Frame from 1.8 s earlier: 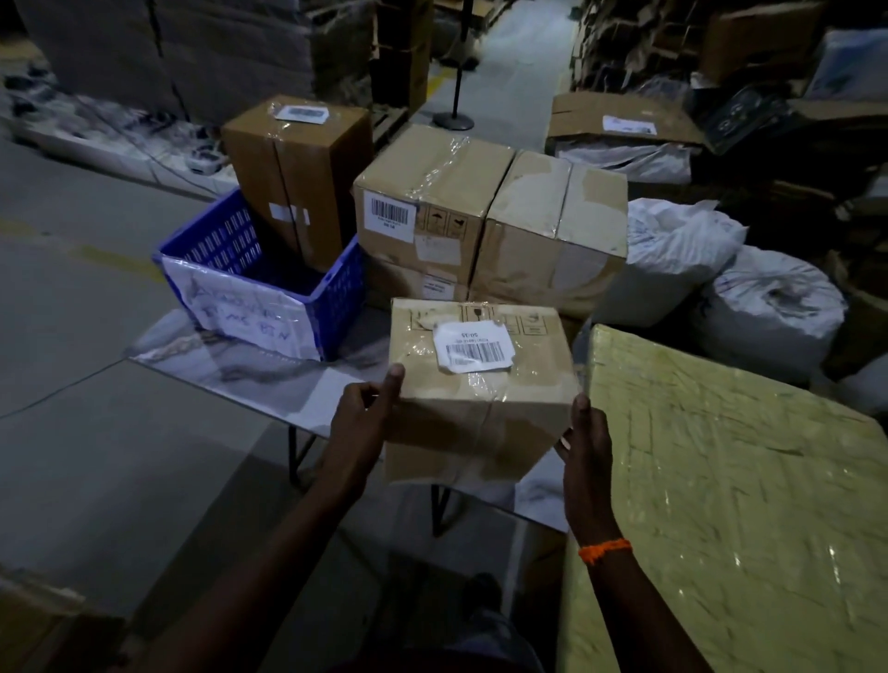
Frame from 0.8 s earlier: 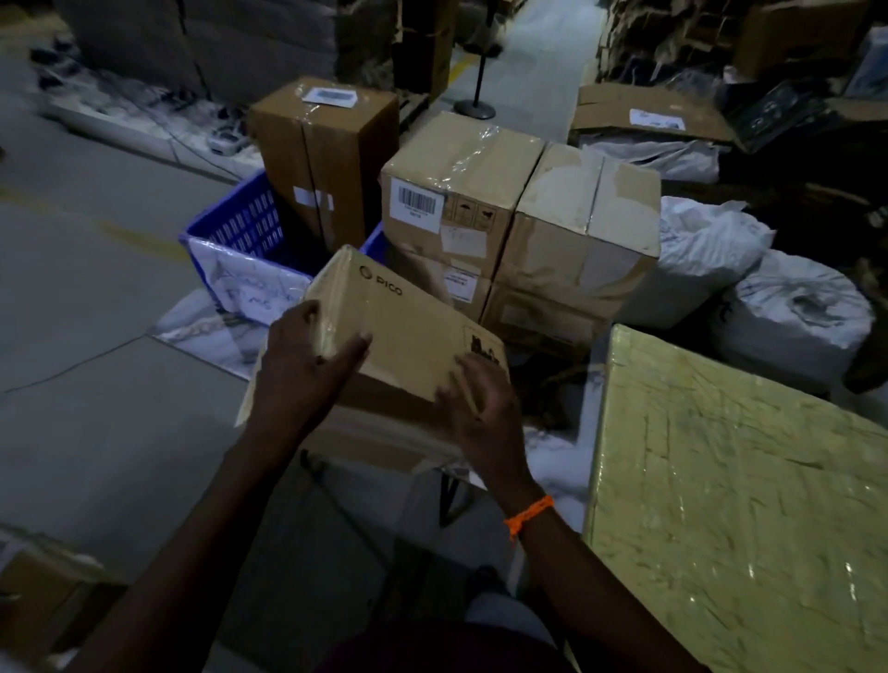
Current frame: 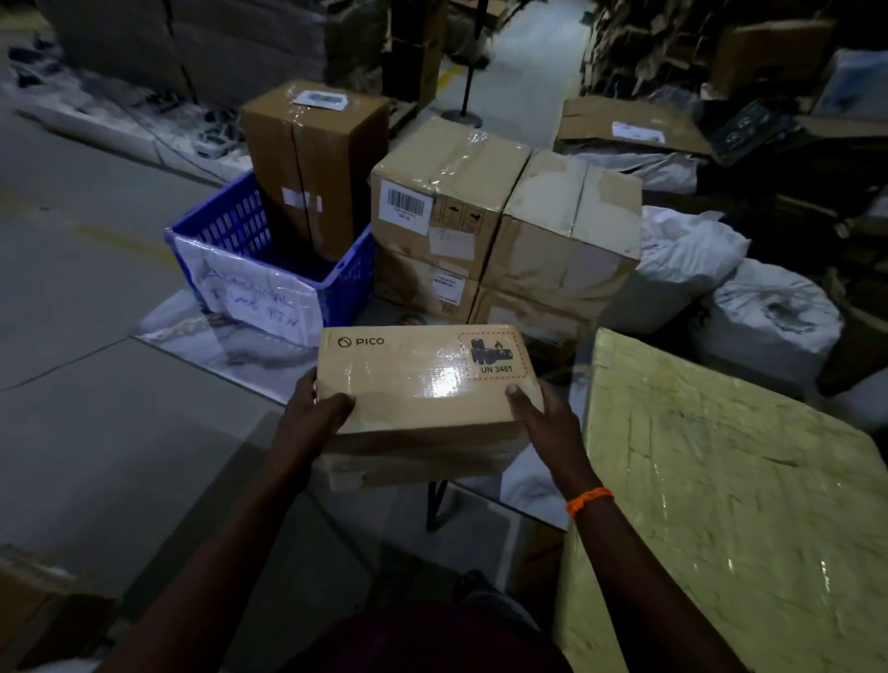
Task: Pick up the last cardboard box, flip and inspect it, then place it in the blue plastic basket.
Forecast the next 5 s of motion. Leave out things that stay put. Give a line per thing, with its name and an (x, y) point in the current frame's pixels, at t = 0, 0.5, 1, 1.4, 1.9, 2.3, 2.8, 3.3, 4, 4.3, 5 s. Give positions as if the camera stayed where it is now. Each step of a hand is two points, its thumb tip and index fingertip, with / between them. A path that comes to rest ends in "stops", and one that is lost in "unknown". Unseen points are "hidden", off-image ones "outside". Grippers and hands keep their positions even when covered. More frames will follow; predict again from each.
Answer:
tan PICO cardboard box: (426, 400) (472, 378) (470, 422) (466, 428) (466, 422) (483, 375) (479, 387) (477, 387) (477, 383) (478, 381) (485, 376)
left hand: (352, 398)/(336, 369) (386, 406)/(372, 352) (367, 406)/(372, 405) (384, 427)/(374, 425) (422, 388)/(395, 374) (405, 340)/(397, 347) (404, 381)/(378, 376) (425, 363)/(428, 324) (453, 365)/(442, 325) (445, 364)/(430, 322) (431, 352)/(388, 320)
right hand: (514, 389)/(516, 378) (547, 412)/(563, 387) (581, 446)/(561, 444) (553, 456)/(548, 451) (530, 386)/(539, 375) (580, 356)/(583, 359) (559, 407)/(580, 398) (539, 381)/(548, 358) (507, 365)/(512, 336) (518, 370)/(530, 335) (561, 350)/(577, 362)

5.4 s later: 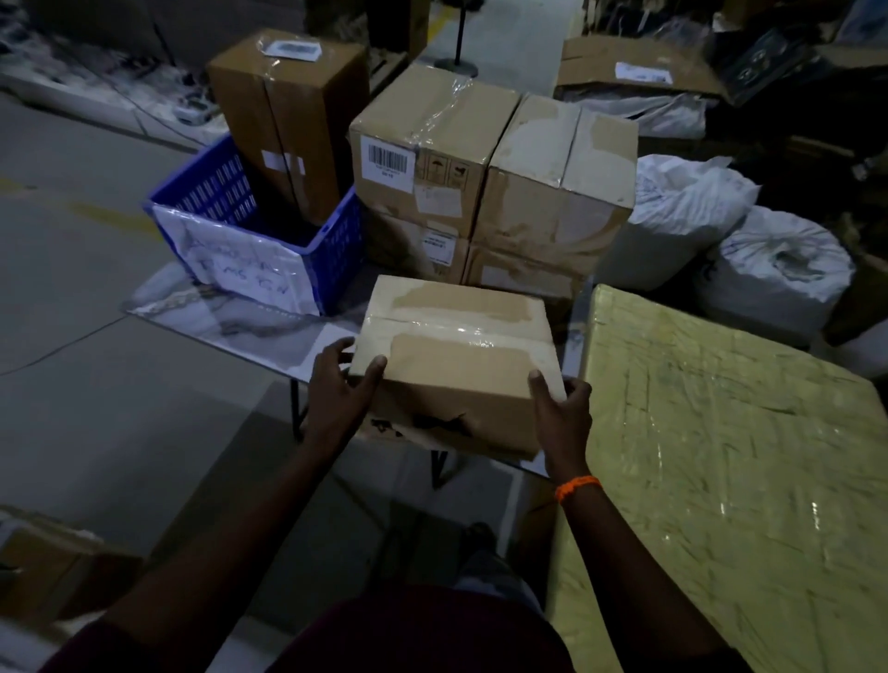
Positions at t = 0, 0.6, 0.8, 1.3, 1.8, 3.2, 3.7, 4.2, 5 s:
tan PICO cardboard box: (458, 364) (456, 376) (454, 373) (455, 369) (455, 372) (466, 349) stops
left hand: (382, 360)/(353, 340) (422, 375)/(409, 334) (438, 366)/(435, 331) (426, 378)/(418, 337) (419, 388)/(410, 347) (402, 381)/(362, 352) (452, 366)/(448, 335) (445, 349)/(444, 331) (428, 313)/(378, 287)
right hand: (535, 374)/(556, 383) (469, 364)/(499, 338) (452, 356)/(464, 326) (465, 383)/(474, 345) (471, 395)/(487, 356) (527, 408)/(560, 389) (462, 368)/(476, 336) (470, 345)/(477, 324) (520, 318)/(557, 310)

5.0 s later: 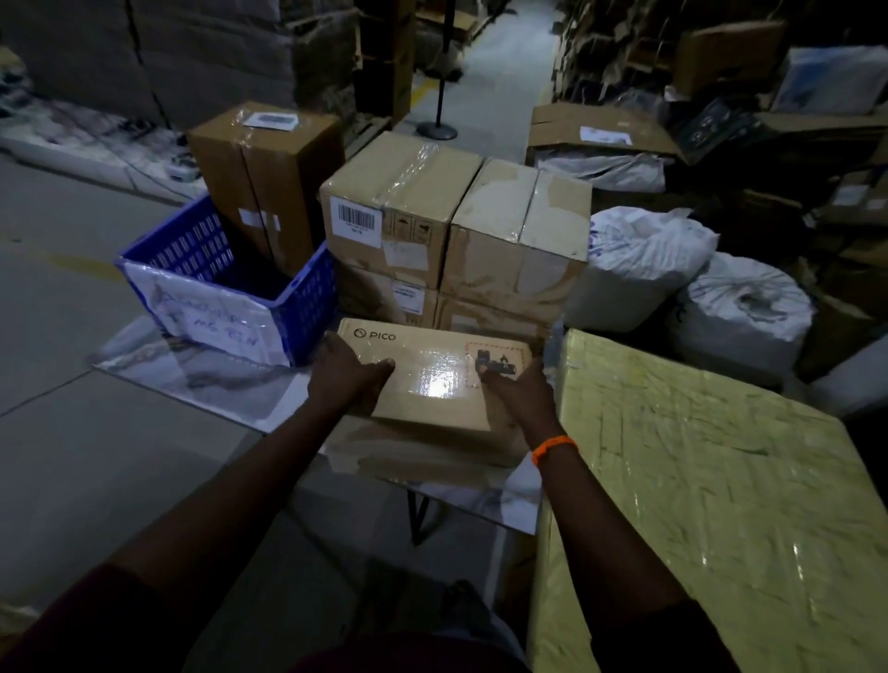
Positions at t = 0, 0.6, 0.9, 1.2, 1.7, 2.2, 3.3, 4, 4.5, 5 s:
tan PICO cardboard box: (430, 398) (431, 417) (430, 429) (431, 429) (431, 421) (433, 417) (445, 386) (414, 378) stops
left hand: (390, 364)/(343, 339) (340, 364)/(340, 376) (347, 442)/(332, 433) (358, 453)/(327, 428) (409, 413)/(395, 378) (401, 441)/(388, 395) (420, 438)/(380, 406) (390, 383)/(375, 335) (389, 375)/(382, 343) (397, 323)/(407, 304)
right hand: (481, 368)/(519, 358) (520, 388)/(541, 396) (505, 453)/(526, 446) (496, 457)/(529, 446) (451, 407)/(469, 380) (458, 439)/(476, 400) (480, 398)/(516, 335) (404, 411)/(395, 361) (395, 402)/(422, 344) (413, 342)/(414, 319)

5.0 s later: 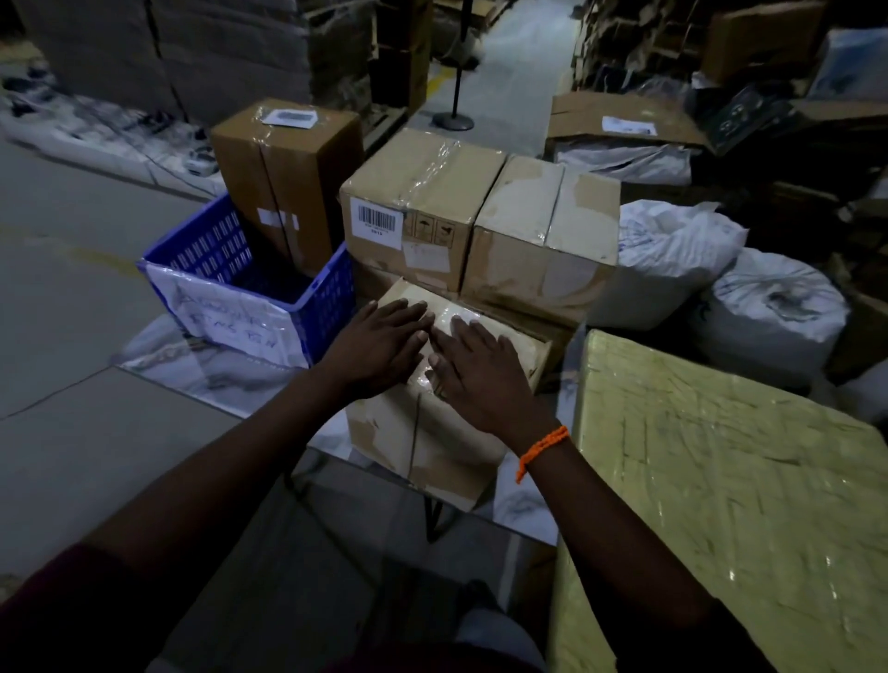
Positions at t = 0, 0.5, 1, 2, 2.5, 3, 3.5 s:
tan PICO cardboard box: (441, 389) (441, 399) (406, 453) (427, 472) (463, 399) stops
left hand: (421, 334)/(430, 312) (412, 329)/(392, 314) (298, 370)/(321, 389) (386, 426)/(372, 410) (400, 352)/(375, 349) (398, 381)/(366, 361) (448, 357)/(446, 321)
right hand: (438, 356)/(438, 328) (499, 352)/(523, 356) (509, 383)/(503, 377) (473, 438)/(479, 405) (531, 367)/(545, 360) (540, 397)/(556, 398) (457, 353)/(463, 322)

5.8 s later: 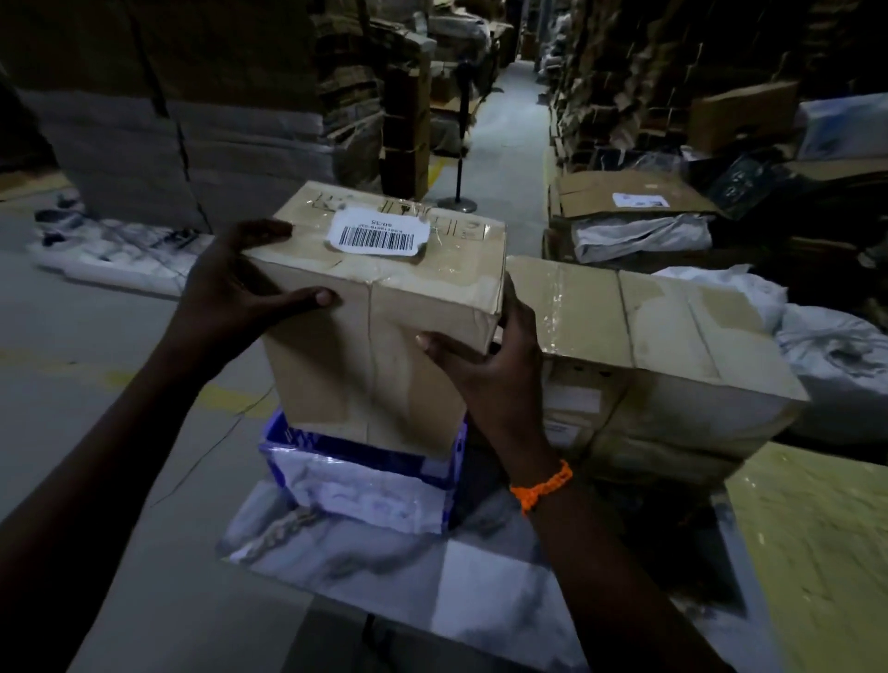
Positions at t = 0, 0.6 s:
tan PICO cardboard box: (377, 316) (367, 351)
left hand: (332, 302)/(298, 233) (327, 375)/(320, 324)
right hand: (424, 335)/(497, 278) (409, 402)/(447, 344)

